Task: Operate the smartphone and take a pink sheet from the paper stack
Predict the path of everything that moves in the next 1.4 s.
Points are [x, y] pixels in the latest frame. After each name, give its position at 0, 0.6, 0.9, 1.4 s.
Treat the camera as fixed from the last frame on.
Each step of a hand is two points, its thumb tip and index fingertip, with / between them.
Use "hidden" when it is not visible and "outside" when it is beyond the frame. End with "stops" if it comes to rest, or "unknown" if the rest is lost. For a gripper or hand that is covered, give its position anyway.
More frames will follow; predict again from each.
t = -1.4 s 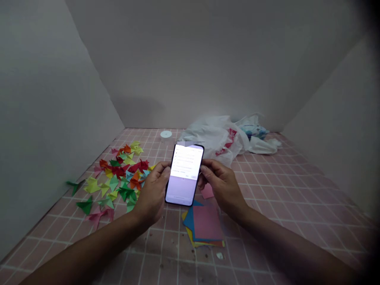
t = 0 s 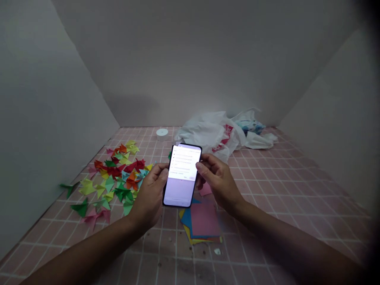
right hand: [196, 163]/[193, 159] [195, 165]/[196, 164] [194, 164]/[194, 162] [190, 171]/[187, 165]

